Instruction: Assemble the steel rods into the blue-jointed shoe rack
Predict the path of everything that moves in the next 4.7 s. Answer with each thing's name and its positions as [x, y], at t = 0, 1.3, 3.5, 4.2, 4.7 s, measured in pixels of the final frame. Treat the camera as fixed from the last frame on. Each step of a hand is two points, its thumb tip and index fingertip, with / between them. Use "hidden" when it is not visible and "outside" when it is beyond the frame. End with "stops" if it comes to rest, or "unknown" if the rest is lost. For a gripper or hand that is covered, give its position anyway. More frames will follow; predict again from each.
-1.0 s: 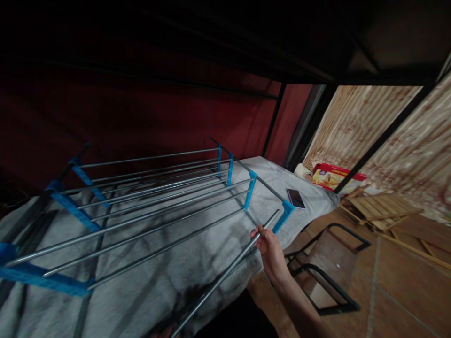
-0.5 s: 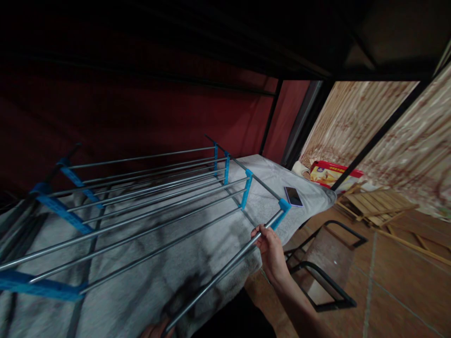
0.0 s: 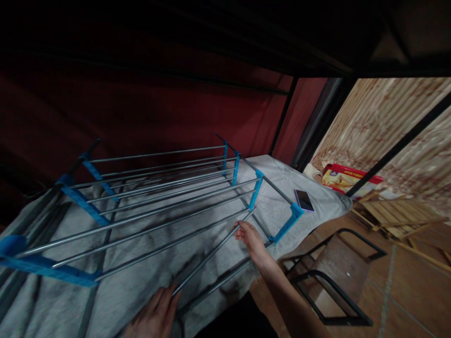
steel rod: [185, 282] [180, 248] [188, 236] [181, 236] [176, 240]
steel shoe rack with blue joints: [176, 200] [176, 200] [176, 200] [177, 209] [176, 210]
right hand: [240, 222]/[237, 226] [236, 208]/[235, 213] [198, 234]/[188, 234] [170, 248]/[155, 246] [101, 279]/[87, 276]

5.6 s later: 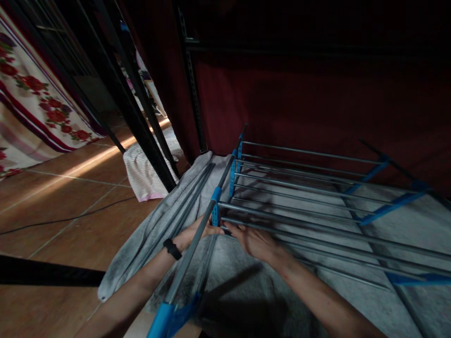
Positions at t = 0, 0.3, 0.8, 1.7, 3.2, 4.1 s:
steel rod: [290, 245] [289, 246] [291, 246] [291, 246] [295, 240] [300, 244]
steel shoe rack with blue joints: [296, 213] [295, 214] [295, 214] [294, 214] [294, 204] [303, 208]
right hand: [238, 235]/[222, 222] [235, 234]/[222, 225] [233, 234]/[229, 232] [232, 235]/[227, 234] [288, 244]/[282, 241] [302, 256]/[289, 246]

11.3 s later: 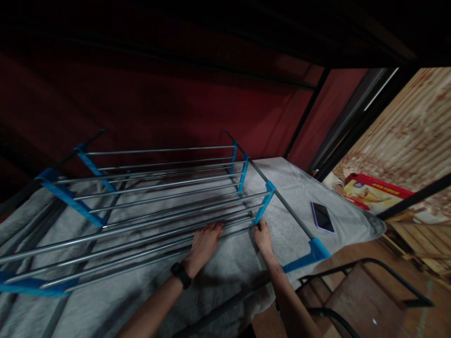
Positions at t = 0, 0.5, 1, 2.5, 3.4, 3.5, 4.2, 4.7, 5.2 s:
steel rod: [180, 243] [176, 245] [176, 244] [170, 248] stops
steel shoe rack with blue joints: [183, 206] [180, 207] [180, 207] hidden [171, 210] stops
left hand: [220, 232]/[224, 226] [218, 233]/[222, 229] [218, 232]/[224, 227] [205, 254]/[216, 243] [205, 246]/[215, 239] [204, 246]/[214, 239] [204, 246]/[215, 238] [205, 245]/[216, 240] [207, 244]/[216, 237]

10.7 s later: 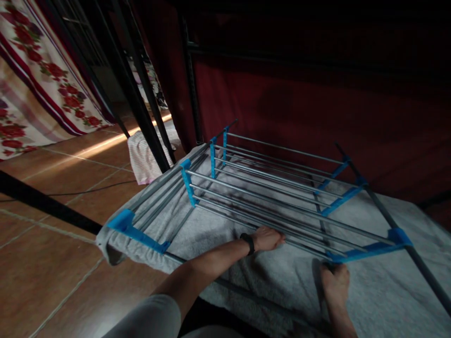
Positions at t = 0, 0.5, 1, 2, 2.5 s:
left hand: [284, 244]/[281, 245] [285, 246]/[283, 244] [233, 230]/[237, 229] [194, 210]/[196, 204] [195, 208]/[193, 203]

